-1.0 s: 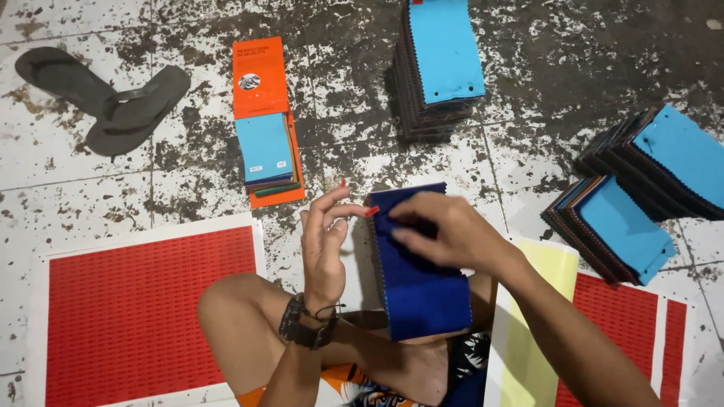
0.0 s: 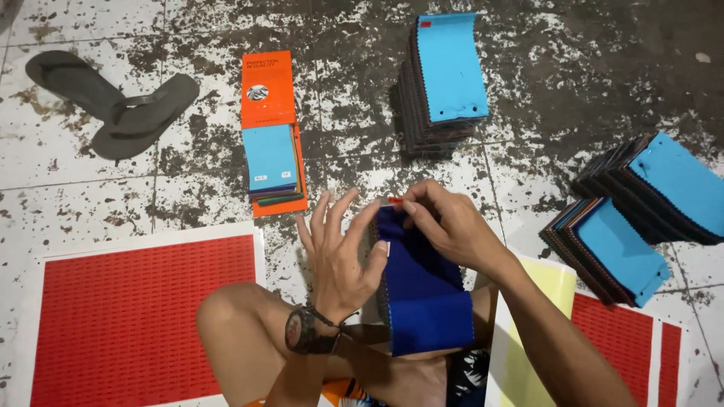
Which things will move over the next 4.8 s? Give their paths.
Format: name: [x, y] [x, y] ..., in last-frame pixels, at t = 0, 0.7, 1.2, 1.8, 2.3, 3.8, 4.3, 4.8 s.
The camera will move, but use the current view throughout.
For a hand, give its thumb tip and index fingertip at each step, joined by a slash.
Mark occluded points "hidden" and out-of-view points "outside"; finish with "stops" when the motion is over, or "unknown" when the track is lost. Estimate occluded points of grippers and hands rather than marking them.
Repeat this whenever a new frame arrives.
left hand: [384, 247]/[381, 213] [383, 249]/[380, 231] [386, 244]/[382, 220] [358, 236]/[357, 198] [334, 247]/[334, 198] [358, 229]/[383, 223] [340, 237]/[362, 217] [348, 235]/[347, 197]
right hand: [407, 208]/[404, 206] [401, 216]/[395, 215] [397, 218]/[397, 212] [407, 215]/[408, 218] [397, 231]/[392, 217] [405, 213]/[396, 191] [405, 208]/[406, 214] [401, 234]/[397, 225]

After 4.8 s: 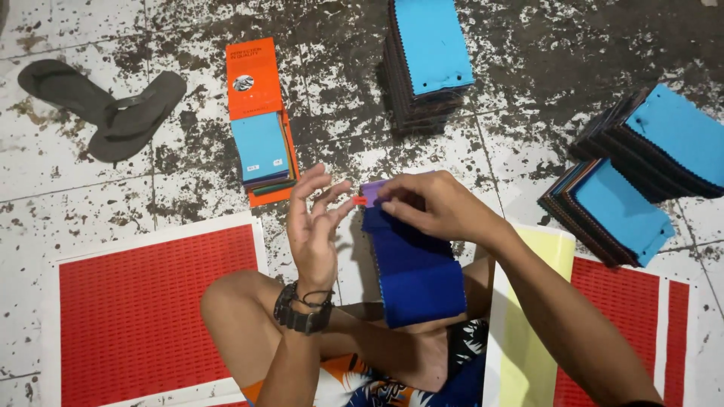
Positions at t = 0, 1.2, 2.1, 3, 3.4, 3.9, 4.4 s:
small red sticker: [359, 200] [374, 194] [364, 187] hidden hidden hidden hidden
left hand: [333, 213]/[328, 176] [335, 215]/[351, 196] [350, 205]/[368, 194] [334, 202]/[331, 167] [359, 202]/[351, 163] [346, 194]/[341, 173] [340, 207]/[361, 197]
right hand: [385, 207]/[381, 199] [388, 198]/[385, 198] [393, 185]/[383, 167] [391, 213]/[382, 201] [382, 206]/[375, 197] [387, 201]/[385, 202] [384, 193]/[383, 195]

